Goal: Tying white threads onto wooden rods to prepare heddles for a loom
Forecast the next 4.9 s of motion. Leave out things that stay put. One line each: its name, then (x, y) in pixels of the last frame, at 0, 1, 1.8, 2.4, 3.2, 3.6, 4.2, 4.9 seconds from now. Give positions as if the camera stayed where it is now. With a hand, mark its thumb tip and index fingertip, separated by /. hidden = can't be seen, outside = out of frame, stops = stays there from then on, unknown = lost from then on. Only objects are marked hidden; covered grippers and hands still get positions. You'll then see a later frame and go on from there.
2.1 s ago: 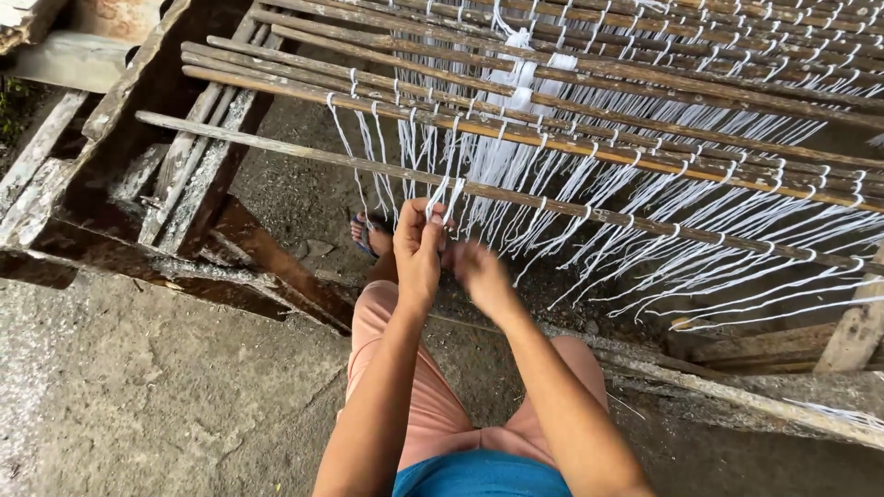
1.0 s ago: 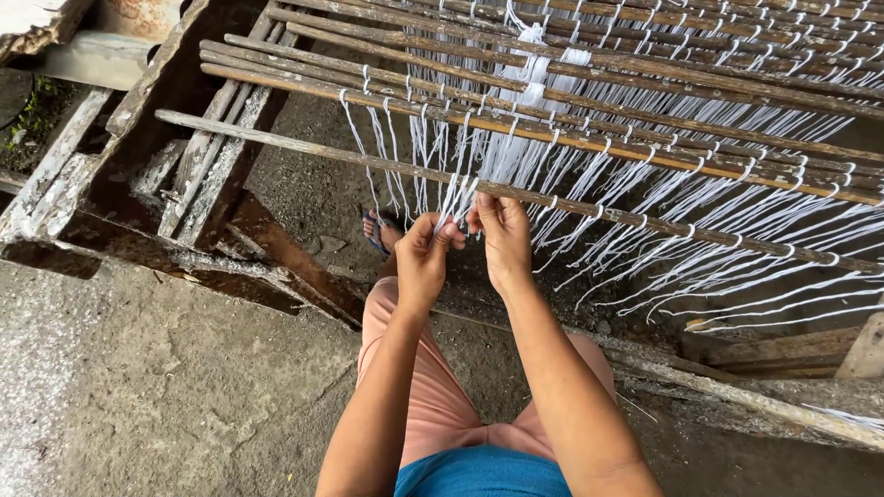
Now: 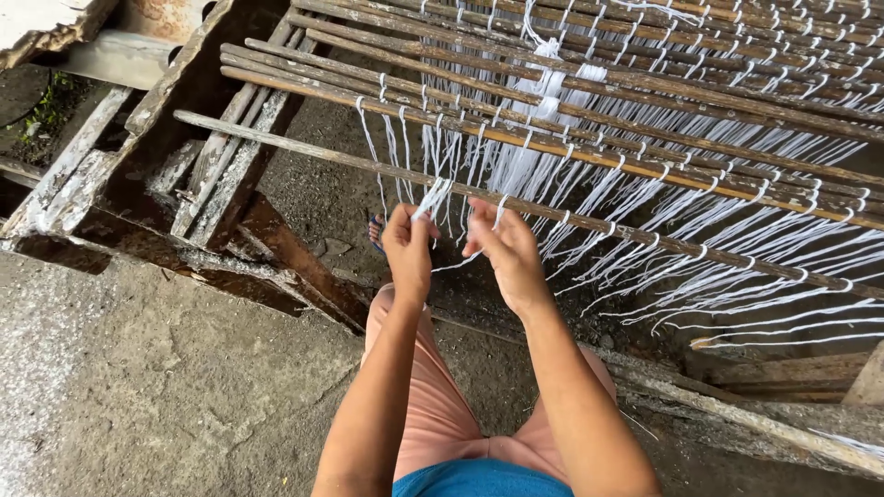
small bunch of white threads: (432, 199) (412, 188) (411, 188) (410, 188) (380, 183) (381, 182) (352, 177) (358, 176)
left hand: (425, 213)/(430, 217) (417, 196)/(431, 200) (396, 208)/(409, 201) (388, 195)/(399, 197) (376, 197)/(388, 199) (375, 203)/(384, 200) (346, 181)/(359, 182) (362, 184)/(368, 182)
right hand: (479, 220)/(475, 209) (519, 195)/(474, 216) (439, 293)/(442, 306) (422, 208)/(412, 201) (437, 280)/(432, 290) (408, 274)/(407, 294) (413, 205)/(396, 215) (443, 358)/(443, 347)

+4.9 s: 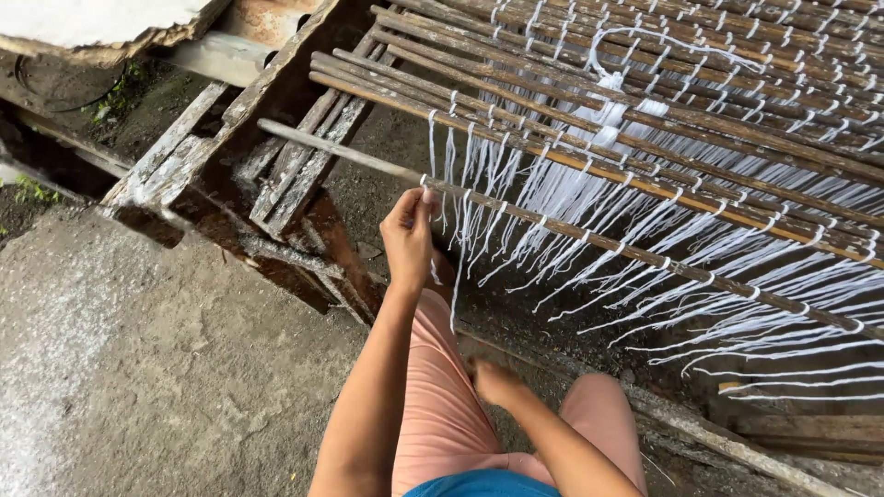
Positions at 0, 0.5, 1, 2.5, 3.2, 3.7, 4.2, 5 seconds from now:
pale weathered wooden rod: (587, 237) (604, 223) (622, 207) (683, 186) stops
brown wooden rod: hidden hidden hidden (668, 117) (568, 209) (609, 224) (609, 227) (615, 240)
thick bundle of white threads: hidden hidden hidden (663, 275) (514, 253) (615, 258) (604, 228) (598, 231)
right hand: (470, 374)/(470, 363) outside outside outside (788, 272)/(788, 267) (781, 265)/(786, 262) (657, 265)/(645, 255) (652, 247)/(646, 240)

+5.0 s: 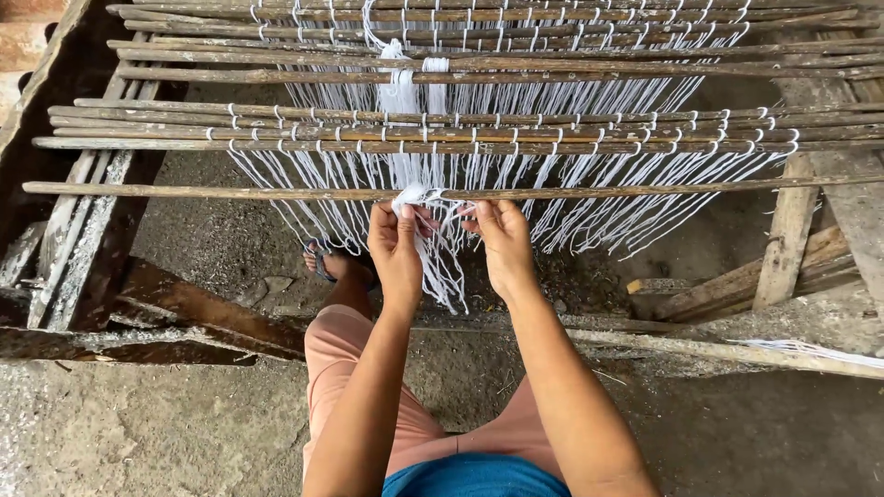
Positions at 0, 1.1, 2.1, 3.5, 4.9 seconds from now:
thick bundle of white threads: (414, 210) (416, 217) (398, 214) (374, 218) (400, 211)
left hand: (407, 207)/(413, 211) (451, 242)/(444, 240) (414, 221)/(415, 231) (398, 223)/(404, 226) (399, 222)/(405, 220)
right hand: (481, 204)/(476, 198) (442, 252)/(441, 250) (491, 219)/(477, 214) (762, 197)/(735, 216) (414, 215)/(420, 209)

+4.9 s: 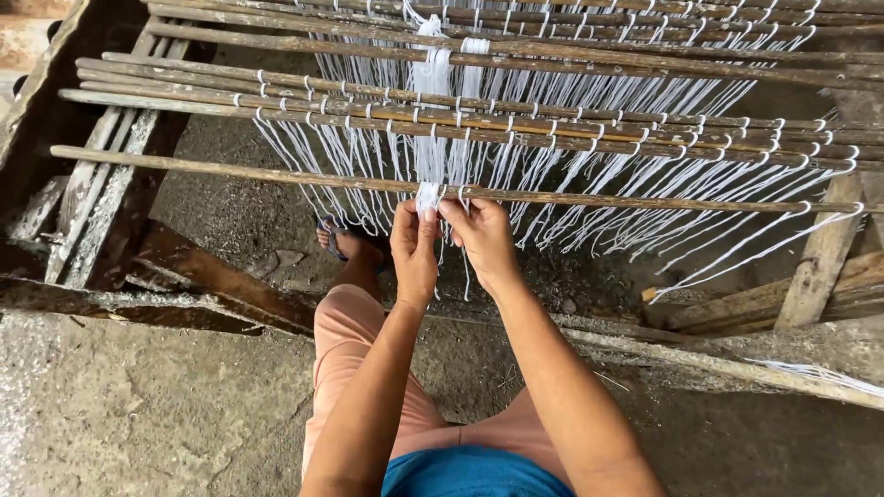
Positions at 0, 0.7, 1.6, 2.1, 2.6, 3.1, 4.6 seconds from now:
thick bundle of white threads: (428, 200) (414, 198) (405, 199) (417, 198) (421, 200) (417, 201) (412, 213)
left hand: (426, 211)/(432, 210) (418, 205)/(418, 207) (411, 207)/(411, 219) (413, 210)/(423, 209) (412, 215)/(423, 217) (409, 213)/(423, 217) (417, 211)/(432, 217)
right hand: (442, 206)/(448, 200) (525, 208)/(515, 202) (707, 211)/(677, 217) (494, 341)/(499, 349) (430, 210)/(431, 204) (461, 216)/(458, 208) (430, 268)/(427, 262)

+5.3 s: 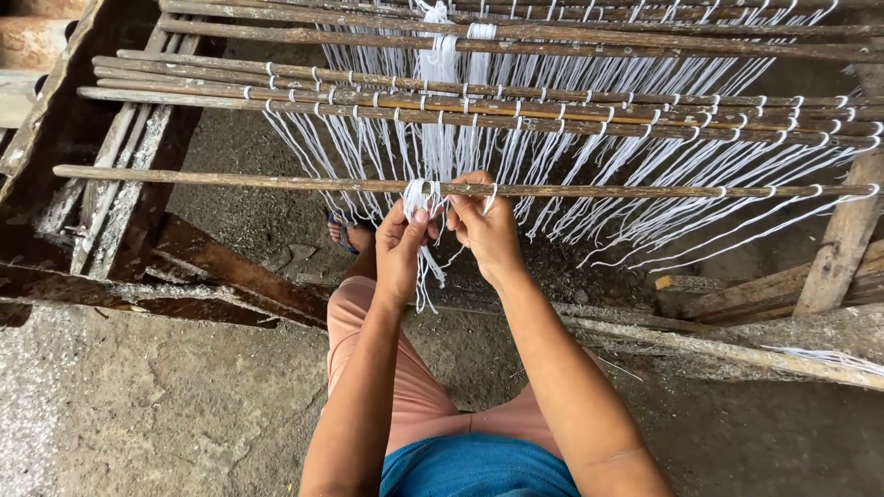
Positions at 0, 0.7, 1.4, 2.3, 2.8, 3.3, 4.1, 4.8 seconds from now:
thick bundle of white threads: (417, 202) (385, 197) (386, 199) (398, 203) (387, 203) (384, 203) (389, 208) (364, 205)
left hand: (423, 209)/(431, 213) (395, 196)/(400, 218) (395, 197)/(402, 216) (398, 215)/(402, 221) (397, 213)/(396, 219) (395, 209)/(395, 218) (384, 218)/(390, 221) (367, 220)/(381, 225)
right hand: (453, 195)/(453, 192) (599, 204)/(579, 205) (649, 207)/(591, 226) (441, 203)/(437, 198) (509, 203)/(498, 198) (580, 200)/(536, 211) (411, 243)/(414, 235) (387, 219)/(393, 213)

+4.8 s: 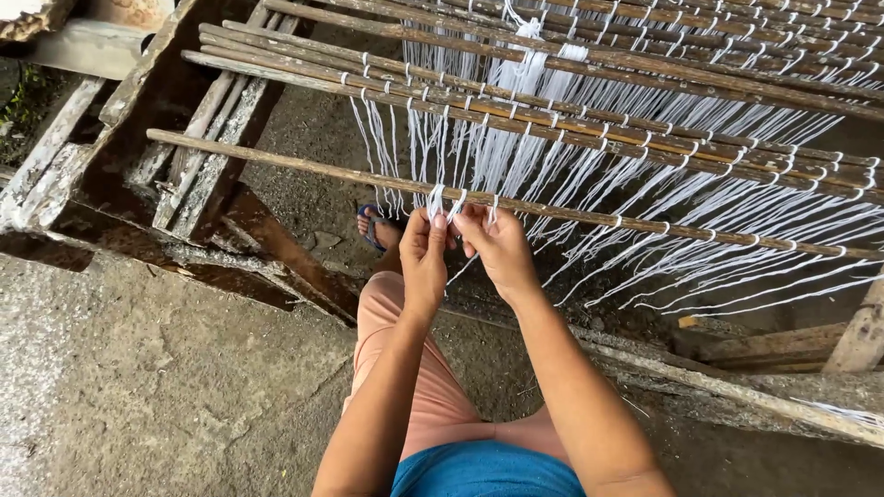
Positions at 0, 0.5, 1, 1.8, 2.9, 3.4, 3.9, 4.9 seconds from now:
thick bundle of white threads: (437, 203) (420, 197) (402, 196) stops
left hand: (438, 218)/(448, 224) (415, 203)/(427, 210) (405, 204)/(415, 220) (404, 218)/(411, 217) (403, 216)/(406, 217) (393, 205)/(400, 210) (400, 208)/(403, 212) (387, 216)/(394, 216)
right hand: (456, 220)/(460, 215) (487, 207)/(485, 205) (541, 219)/(518, 221) (475, 359)/(490, 372) (427, 202)/(429, 194) (460, 204)/(446, 198) (488, 205)/(448, 220) (407, 210)/(409, 206)

